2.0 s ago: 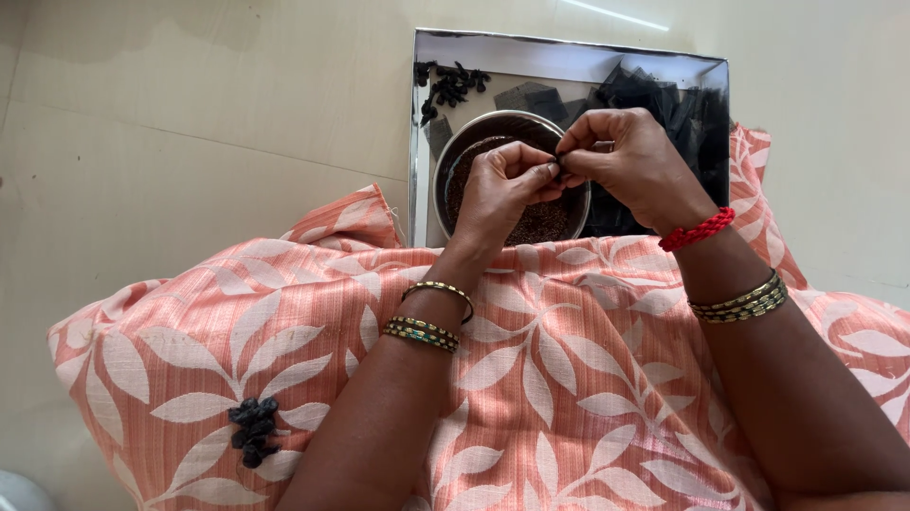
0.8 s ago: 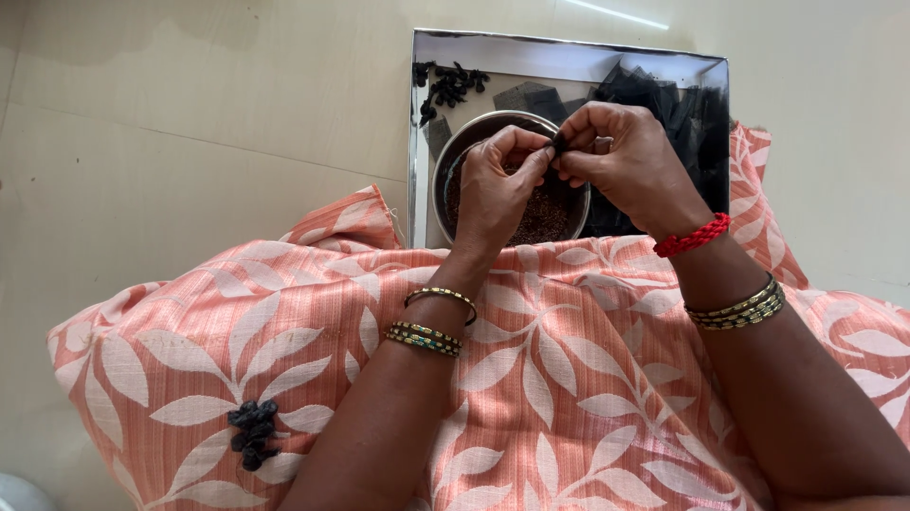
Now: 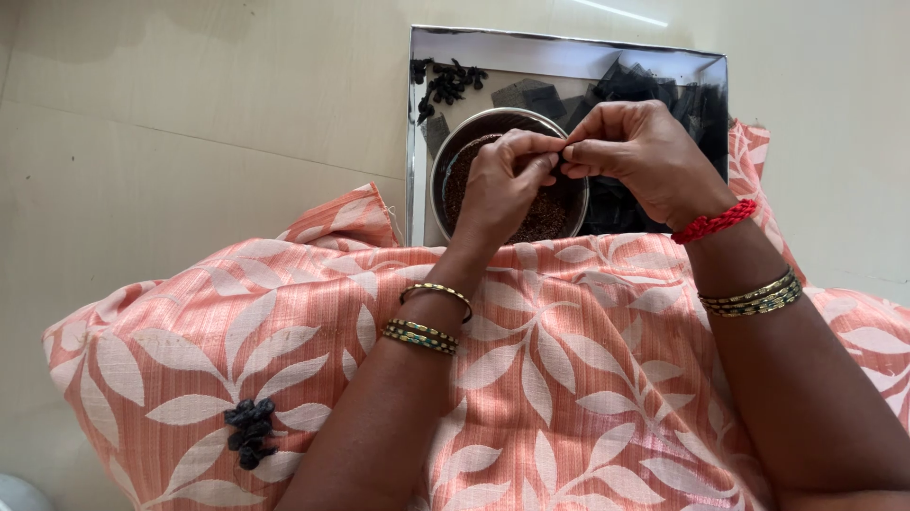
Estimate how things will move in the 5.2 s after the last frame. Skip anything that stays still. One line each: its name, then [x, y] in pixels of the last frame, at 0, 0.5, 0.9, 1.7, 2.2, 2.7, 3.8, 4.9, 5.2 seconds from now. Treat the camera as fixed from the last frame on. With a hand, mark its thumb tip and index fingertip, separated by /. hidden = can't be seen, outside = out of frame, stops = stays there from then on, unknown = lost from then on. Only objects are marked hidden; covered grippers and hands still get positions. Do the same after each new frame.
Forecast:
left hand: [555, 154]/[565, 147] [553, 165]/[555, 159] [552, 159]/[557, 158] [538, 165]/[546, 163] [545, 160]/[551, 161] [535, 156]/[545, 158] [538, 142]/[553, 149] [539, 142]/[553, 142] [561, 159]/[564, 146]
right hand: [568, 149]/[568, 147] [566, 159]/[559, 161] [567, 163]/[558, 161] [557, 178]/[550, 165] [566, 150]/[559, 150] [557, 167]/[552, 153] [558, 149]/[571, 129] [567, 148]/[568, 128] [571, 144]/[580, 130]

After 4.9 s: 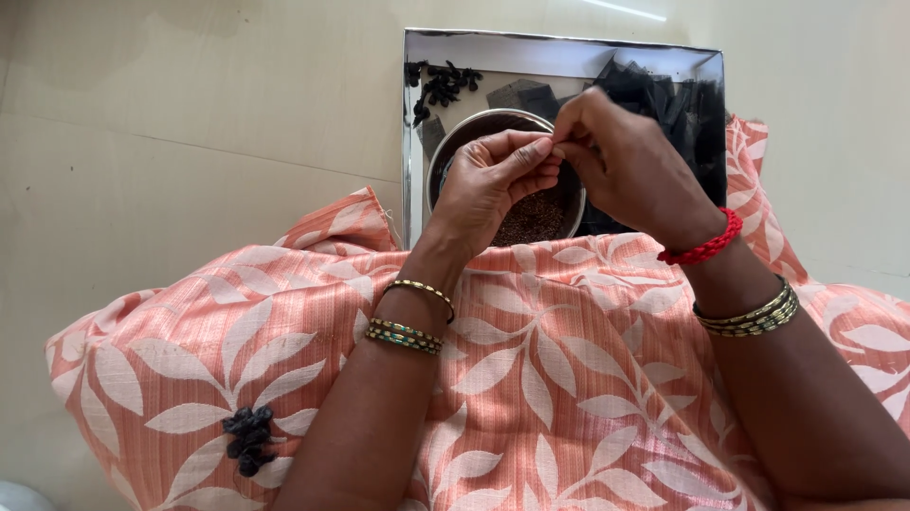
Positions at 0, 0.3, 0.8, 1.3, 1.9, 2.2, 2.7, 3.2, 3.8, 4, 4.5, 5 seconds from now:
small black mesh seed pouch: [552, 145] [565, 152] [557, 145] [560, 150] [568, 136] [569, 142] [568, 147] [560, 140] [552, 144] [551, 149] [566, 156] [548, 153]
left hand: [538, 143]/[551, 143] [560, 160]/[563, 147] [544, 147]/[559, 141] [560, 160]/[562, 145] [555, 152]/[565, 135] [563, 160]/[570, 146] [561, 159]/[570, 141] [547, 149]/[562, 137] [539, 148]/[553, 134] [543, 152]/[554, 138] [562, 163]/[568, 146] [534, 142]/[551, 149]
right hand: [565, 149]/[567, 129] [570, 144]/[578, 131] [564, 137]/[582, 119] [574, 147]/[580, 132] [583, 131]/[593, 116] [583, 136]/[593, 119] [577, 138]/[587, 126] [570, 137]/[583, 124] [560, 151]/[560, 137] [561, 151]/[555, 137] [577, 148]/[578, 139] [557, 157]/[563, 142]

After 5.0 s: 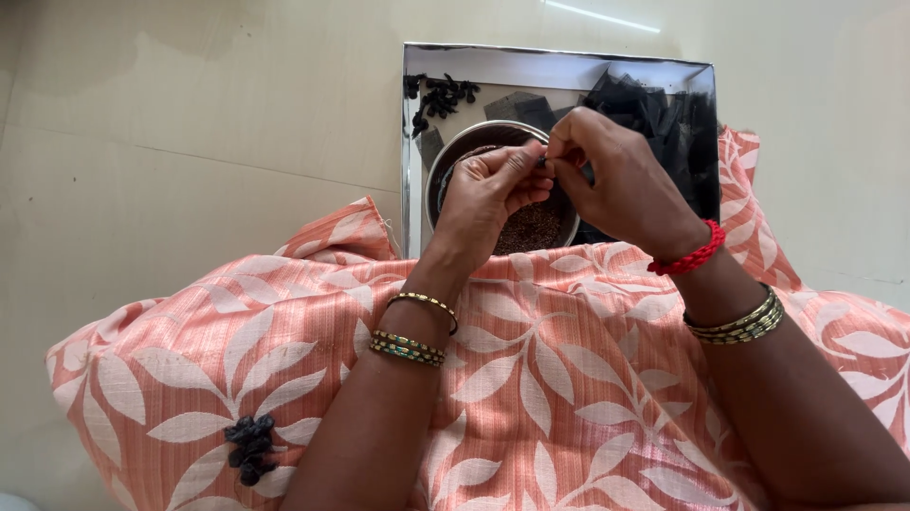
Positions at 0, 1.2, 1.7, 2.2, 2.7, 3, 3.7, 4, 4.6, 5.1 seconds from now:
small black mesh seed pouch: [543, 160] [488, 116] stops
black mesh piece for a seed pouch: hidden hidden hidden [581, 176] [565, 178] [531, 171] [521, 171] [529, 174] [536, 198] [543, 198]
left hand: [529, 150]/[546, 156] [543, 191]/[542, 190] [527, 180]/[525, 186] [524, 184]/[525, 186] [551, 178]/[536, 168] [514, 163]/[513, 160] [505, 163]/[505, 152] [511, 173]/[514, 166] [537, 189]/[542, 187] [538, 192]/[546, 189]
right hand: [552, 165]/[558, 150] [538, 85]/[536, 78] [577, 207]/[571, 169] [586, 184]/[578, 175] [575, 178]/[574, 168] [555, 172]/[550, 162] [525, 230]/[513, 222] [551, 212]/[541, 209] [570, 185]/[551, 190] [563, 189]/[550, 178]

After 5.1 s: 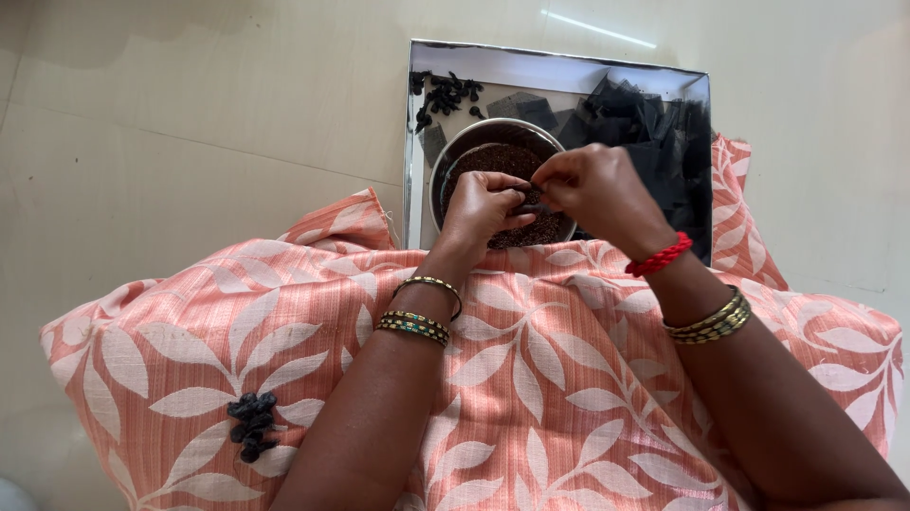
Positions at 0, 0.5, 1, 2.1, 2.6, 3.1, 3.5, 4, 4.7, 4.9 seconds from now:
black mesh piece for a seed pouch: [529, 197] [535, 192] [535, 194] [532, 192] [536, 186] [548, 175] [547, 178] [546, 163] stops
left hand: [524, 192]/[532, 189] [525, 186]/[531, 181] [525, 189]/[527, 187] [522, 198]/[529, 187] [523, 187]/[537, 178] [539, 174]/[546, 167] [541, 176]/[546, 176] [526, 158]/[535, 156] [541, 166]/[546, 161] [541, 167]/[539, 162]
right hand: [548, 188]/[535, 178] [551, 182]/[544, 175] [546, 186]/[543, 183] [535, 204]/[539, 186] [546, 191]/[545, 178] [559, 181]/[552, 178] [555, 182]/[550, 180] [545, 189]/[542, 161] [556, 170]/[547, 155] [556, 168]/[544, 154]

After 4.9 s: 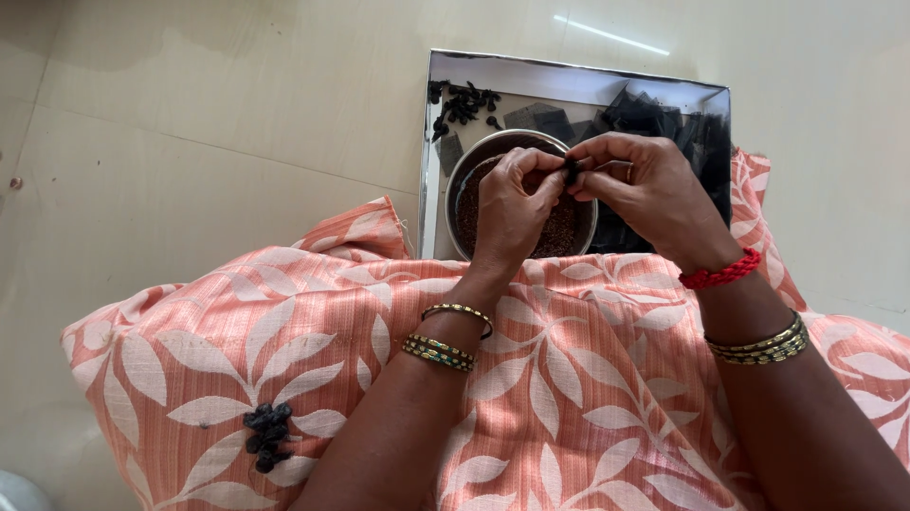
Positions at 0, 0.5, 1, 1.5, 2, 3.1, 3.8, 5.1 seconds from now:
left hand: [564, 172]/[562, 167] [568, 166]/[580, 164] [570, 179]/[573, 173] [567, 172]/[579, 165] [558, 171]/[571, 167] [559, 174]/[574, 166] [576, 179]/[573, 141] [551, 160]/[573, 173]
right hand: [581, 174]/[568, 159] [593, 170]/[585, 166] [588, 181]/[575, 175] [590, 173]/[582, 169] [581, 184]/[576, 174] [580, 185]/[575, 172] [595, 168]/[590, 161] [586, 160]/[595, 143]

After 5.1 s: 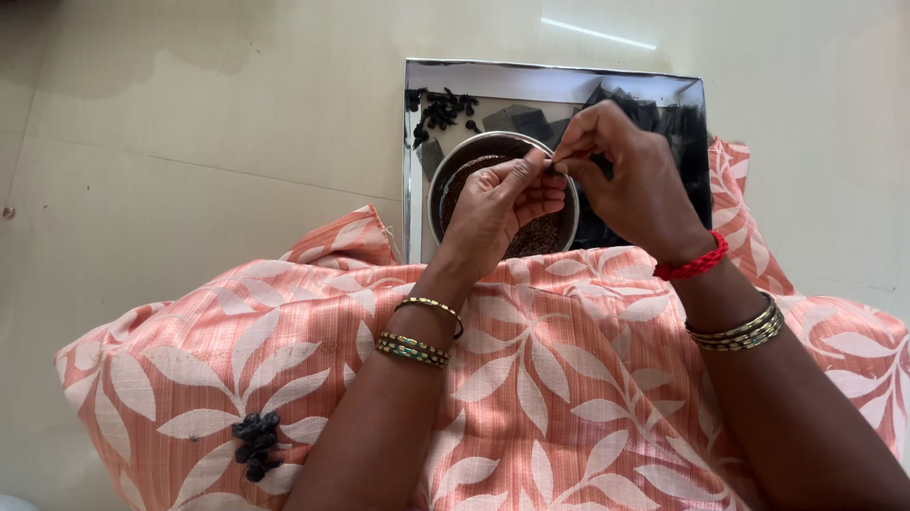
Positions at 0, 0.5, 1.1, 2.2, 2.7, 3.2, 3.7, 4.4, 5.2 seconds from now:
black mesh piece for a seed pouch: [550, 168] [566, 166] [550, 163] [555, 166] [555, 167] [560, 169] [567, 165] [559, 172] [482, 112]
left hand: [533, 157]/[555, 169] [561, 177]/[562, 165] [533, 161]/[549, 163] [540, 166]/[551, 161] [540, 168]/[552, 161] [548, 170]/[557, 165] [558, 175]/[559, 142] [552, 177]/[555, 166] [548, 207]/[550, 203]
right hand: [566, 155]/[574, 138] [579, 160]/[591, 137] [569, 153]/[583, 133] [569, 160]/[586, 132] [565, 160]/[582, 138] [572, 160]/[586, 132] [575, 163]/[584, 136] [579, 153]/[578, 136] [501, 101]/[499, 83]

